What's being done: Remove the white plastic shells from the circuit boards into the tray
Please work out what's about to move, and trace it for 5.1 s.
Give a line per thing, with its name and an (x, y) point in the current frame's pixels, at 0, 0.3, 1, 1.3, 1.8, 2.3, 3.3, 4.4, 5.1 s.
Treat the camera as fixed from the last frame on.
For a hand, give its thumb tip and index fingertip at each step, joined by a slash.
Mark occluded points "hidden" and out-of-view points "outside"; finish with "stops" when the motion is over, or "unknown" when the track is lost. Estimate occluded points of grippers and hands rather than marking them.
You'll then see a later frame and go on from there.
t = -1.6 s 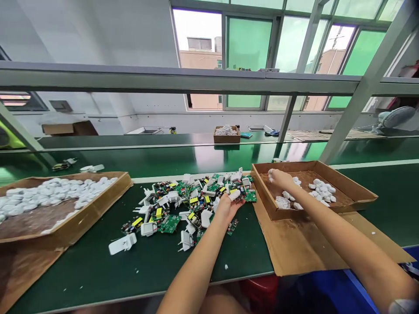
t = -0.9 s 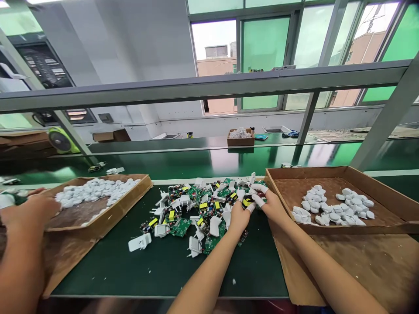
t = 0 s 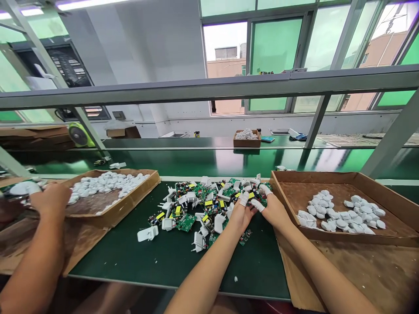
green circuit board with yellow transformer and white plug: (251, 197) (253, 200) (262, 204) (259, 204) (263, 204) (263, 204) (268, 168) (219, 165) (219, 165)
green circuit board with yellow transformer and white plug: hidden hidden hidden hidden hidden hidden hidden (255, 209) (262, 219)
left hand: (250, 191)/(252, 187) (247, 190)/(248, 190) (250, 194)/(253, 198) (245, 201)/(247, 209) (251, 193)/(253, 197) (248, 194)/(250, 205) (268, 232)/(263, 222) (252, 202)/(254, 198) (263, 211)/(263, 207)
right hand: (254, 199)/(257, 184) (253, 207)/(252, 185) (253, 206)/(254, 190) (253, 206)/(254, 195) (253, 205)/(255, 197) (254, 205)/(254, 193) (266, 170)/(271, 169) (288, 193)/(288, 189) (325, 196)/(326, 196)

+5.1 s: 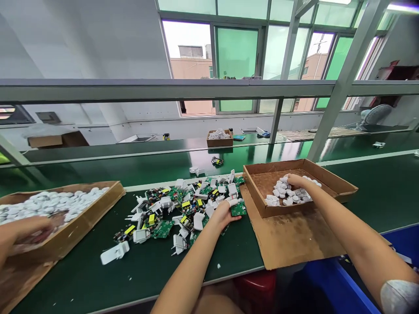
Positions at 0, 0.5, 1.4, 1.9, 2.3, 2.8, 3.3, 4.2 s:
green circuit board with yellow transformer and white plug: (238, 208) (238, 207) (239, 207) (239, 205) (238, 205) (238, 206) (228, 194) (228, 199)
small white plastic shell: hidden hidden hidden (268, 167) (271, 169) (274, 172) (237, 184) (233, 197)
left hand: (238, 201)/(238, 198) (239, 199)/(239, 197) (238, 198)/(239, 195) (237, 196)/(238, 194) (238, 197)/(239, 193) (238, 198)/(239, 196) (220, 189)/(223, 184) (225, 191)/(227, 188)
right hand: (285, 181)/(286, 181) (287, 173)/(282, 171) (262, 175)/(260, 177) (262, 165)/(263, 171) (269, 169)/(269, 174) (273, 168)/(274, 174) (233, 185)/(229, 179) (237, 200)/(232, 201)

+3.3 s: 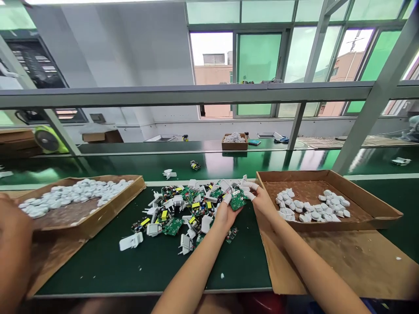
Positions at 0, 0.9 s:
small white plastic shell: (247, 191) (242, 204)
right hand: (243, 192)/(239, 185) (246, 208)/(241, 208)

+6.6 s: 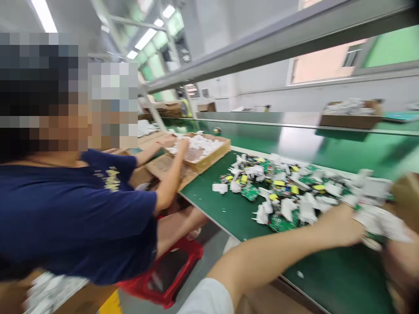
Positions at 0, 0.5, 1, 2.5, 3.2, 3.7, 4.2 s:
green circuit board with yellow transformer and white plug: (373, 225) (369, 224) (373, 225) (366, 222) (365, 222) (356, 223) hidden
left hand: (376, 219)/(375, 209) (401, 232)/(379, 207) (396, 231)/(380, 208) (359, 199)/(357, 204) (384, 223)/(368, 212) (385, 230)/(367, 221) unknown

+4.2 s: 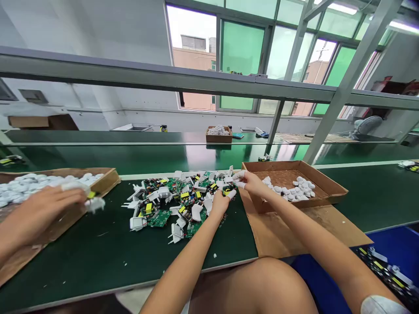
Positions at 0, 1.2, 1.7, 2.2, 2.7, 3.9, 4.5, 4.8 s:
green circuit board with yellow transformer and white plug: hidden (240, 185) (236, 187) (241, 184) (243, 187) (249, 184) (245, 182) (239, 167)
right hand: (238, 183)/(232, 180) (237, 188)/(234, 178) (228, 199)/(231, 183) (231, 196)/(234, 180) (229, 198)/(233, 192) (231, 196)/(232, 183) (238, 194)/(238, 179) (237, 176)/(237, 166)

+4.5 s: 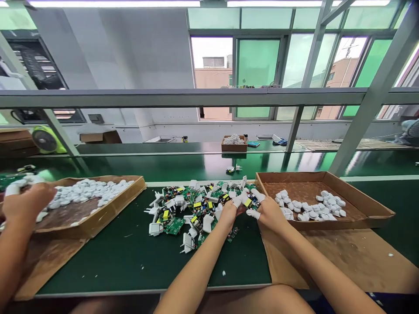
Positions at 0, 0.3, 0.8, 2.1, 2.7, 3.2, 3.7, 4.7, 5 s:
green circuit board with yellow transformer and white plug: (248, 201) (246, 183) (182, 181) stops
green circuit board with white plug: hidden hidden hidden (247, 208) (254, 217) (255, 219) stops
left hand: (245, 197)/(248, 198) (241, 203)/(244, 207) (253, 227)/(249, 221) (245, 202)/(250, 204) (254, 212)/(254, 212) (256, 214)/(256, 213) stops
right hand: (250, 209)/(250, 192) (249, 188)/(250, 178) (249, 192)/(249, 189) (281, 195)/(283, 195) (292, 200)/(284, 197) (299, 198)/(293, 196) unknown

